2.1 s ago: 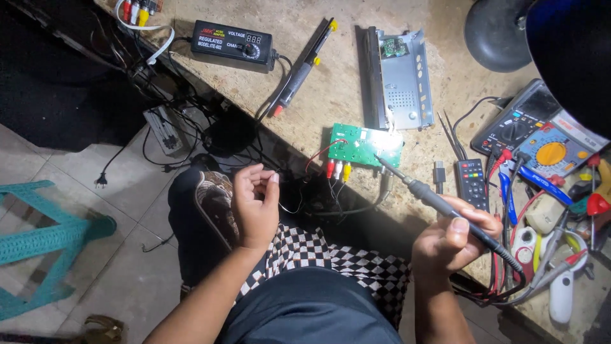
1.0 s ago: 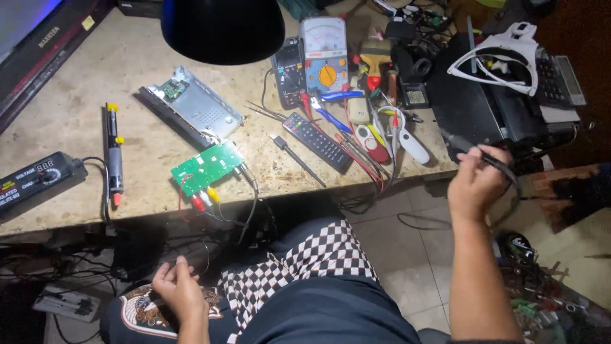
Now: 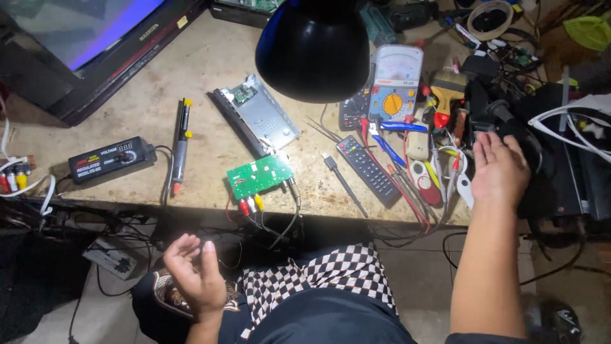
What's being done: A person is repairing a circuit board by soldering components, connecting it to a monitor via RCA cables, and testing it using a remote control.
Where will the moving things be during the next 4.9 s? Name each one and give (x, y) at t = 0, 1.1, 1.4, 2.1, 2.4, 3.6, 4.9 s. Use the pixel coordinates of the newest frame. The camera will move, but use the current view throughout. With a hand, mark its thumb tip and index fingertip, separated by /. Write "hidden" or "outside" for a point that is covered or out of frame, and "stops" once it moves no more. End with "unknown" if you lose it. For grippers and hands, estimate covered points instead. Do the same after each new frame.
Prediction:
blue-handled wire cutters: (389, 137) (395, 140) (424, 126) (264, 198) (256, 197) (250, 195) (246, 192)
left hand: (207, 245)/(186, 237) (166, 276)/(161, 272) (162, 278)/(158, 273) (206, 221)/(200, 218) (212, 218)/(209, 214) (229, 193)/(226, 194) (223, 193)/(222, 189)
right hand: (500, 143)/(506, 137) (413, 136)/(412, 131) (444, 133)/(447, 119) (283, 209)/(267, 186) (268, 207)/(262, 183) (257, 204)/(254, 184) (253, 205)/(255, 182)

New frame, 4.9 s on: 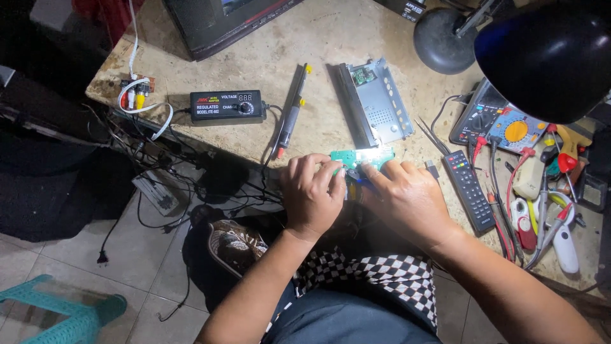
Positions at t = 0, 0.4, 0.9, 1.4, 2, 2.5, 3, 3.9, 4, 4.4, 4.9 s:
blue-handled wire cutters: (357, 176) (358, 176) (496, 193) (533, 190) (542, 192) stops
green circuit board with cables: (362, 160) (363, 159) (364, 166) (364, 166) (365, 165) (359, 162) (386, 159) (394, 169) stops
metal receiver chassis: (372, 101) (372, 101) (372, 101) (372, 101) (372, 101) (360, 101) (367, 104) (367, 104) (367, 104) (378, 106) (366, 108)
left hand: (338, 170)/(339, 166) (345, 168)/(343, 169) (284, 209)/(283, 214) (317, 208)/(315, 196) (346, 204)/(337, 200) (352, 202)/(342, 198) (401, 205)/(393, 196) (367, 177)/(371, 158) (359, 148)/(357, 119) (377, 109)/(363, 67) (347, 95)/(335, 61)
right hand: (361, 190)/(367, 168) (361, 189)/(367, 170) (485, 196)/(499, 171) (522, 196)/(541, 178) (439, 139)/(442, 125) (385, 110)/(386, 105) (402, 167)/(396, 146) (425, 199)/(420, 173) (423, 200)/(420, 174) (416, 208)/(429, 166) (416, 204)/(430, 160)

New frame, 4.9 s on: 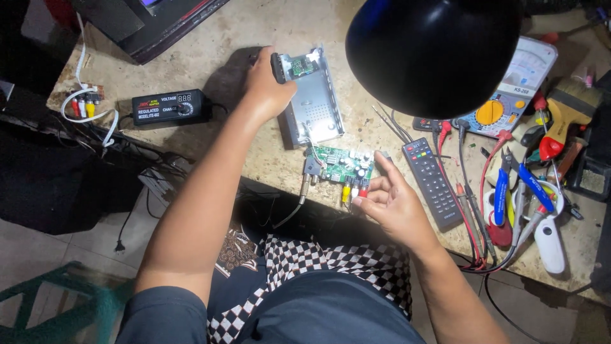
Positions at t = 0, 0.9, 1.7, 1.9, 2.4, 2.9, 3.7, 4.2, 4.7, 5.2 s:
green circuit board with cables: (341, 165) (341, 166) (341, 167) (340, 169) (337, 173) (335, 173) (328, 175) stops
left hand: (286, 86)/(273, 50) (294, 212)/(291, 201) (298, 212)/(293, 200) (296, 211)/(294, 204) (293, 212)/(291, 206) (293, 211)/(289, 205) (230, 219)/(226, 211) (187, 239)/(177, 230) (187, 233)/(182, 227) (207, 226)/(198, 219)
right hand: (356, 200)/(378, 151) (374, 190)/(380, 155) (370, 196)/(373, 165) (370, 197)/(372, 168) (367, 202)/(369, 175) (368, 196)/(370, 174) (361, 196)/(363, 187) (362, 209)/(375, 208) (364, 201)/(373, 201) (365, 200)/(370, 197)

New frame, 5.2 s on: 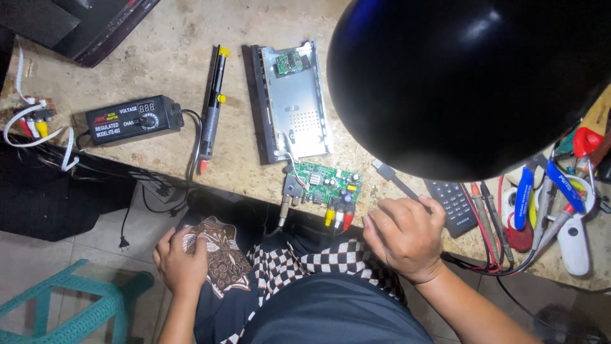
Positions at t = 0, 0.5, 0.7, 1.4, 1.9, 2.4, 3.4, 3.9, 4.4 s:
left hand: (200, 238)/(190, 229) (209, 212)/(191, 212) (201, 213)/(185, 214) (174, 232)/(164, 234) (174, 229)/(163, 229) (171, 228)/(164, 227) (160, 231)/(159, 229) (157, 243)/(153, 242) (167, 237)/(160, 238)

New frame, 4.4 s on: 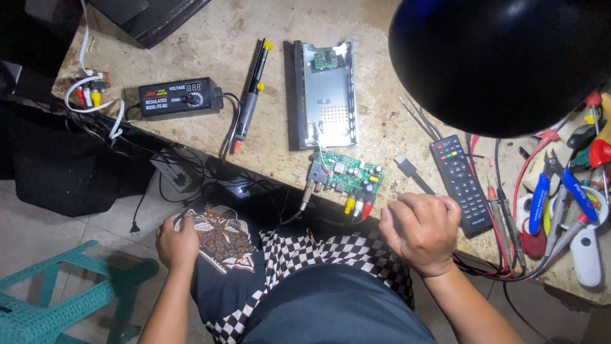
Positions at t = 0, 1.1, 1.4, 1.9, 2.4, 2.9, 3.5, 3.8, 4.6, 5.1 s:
green circuit board with cables: (347, 173) (347, 173) (347, 173) (347, 173) (347, 173) (336, 170) (274, 248) (266, 281) (322, 153) (333, 135)
metal receiver chassis: (323, 94) (323, 94) (323, 94) (323, 94) (329, 94) (313, 100) (124, 290) (88, 326) (234, 89) (307, 69)
left hand: (187, 216)/(179, 218) (183, 223)/(176, 221) (190, 217)/(181, 217) (294, 119)/(272, 96) (306, 64)/(290, 47) (297, 109)/(261, 58) outside outside (226, 138)/(148, 72) (300, 79)/(266, 29)
right hand: (387, 209)/(392, 205) (382, 212)/(396, 210) (385, 211)/(395, 213) (386, 213)/(396, 214) (363, 217)/(383, 190) (341, 212)/(377, 165) (291, 235)/(281, 182) (328, 156)/(361, 102) (340, 193)/(327, 199) (353, 158)/(369, 148)

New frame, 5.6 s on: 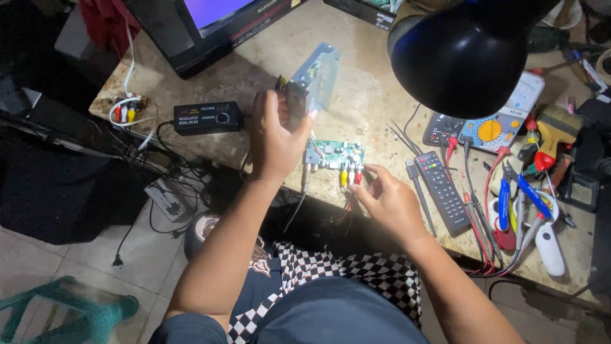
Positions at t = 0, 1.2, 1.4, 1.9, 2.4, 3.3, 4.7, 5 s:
metal receiver chassis: (311, 84) (305, 102) stops
black power cord with plug: hidden hidden hidden hidden (214, 196) (215, 201) (239, 205) (250, 213)
left hand: (312, 113)/(288, 101) (280, 238)/(271, 230) (218, 226)/(208, 224) (149, 148)/(145, 140) (214, 204)/(214, 192) (222, 202)/(215, 196) (242, 208)/(235, 187) (259, 212)/(258, 214)
right hand: (353, 190)/(363, 168) (328, 225)/(342, 251) (334, 237)/(345, 246) (368, 232)/(367, 220) (377, 224)/(376, 212) (379, 223)/(379, 211) (240, 212)/(257, 183) (251, 172)/(248, 176)

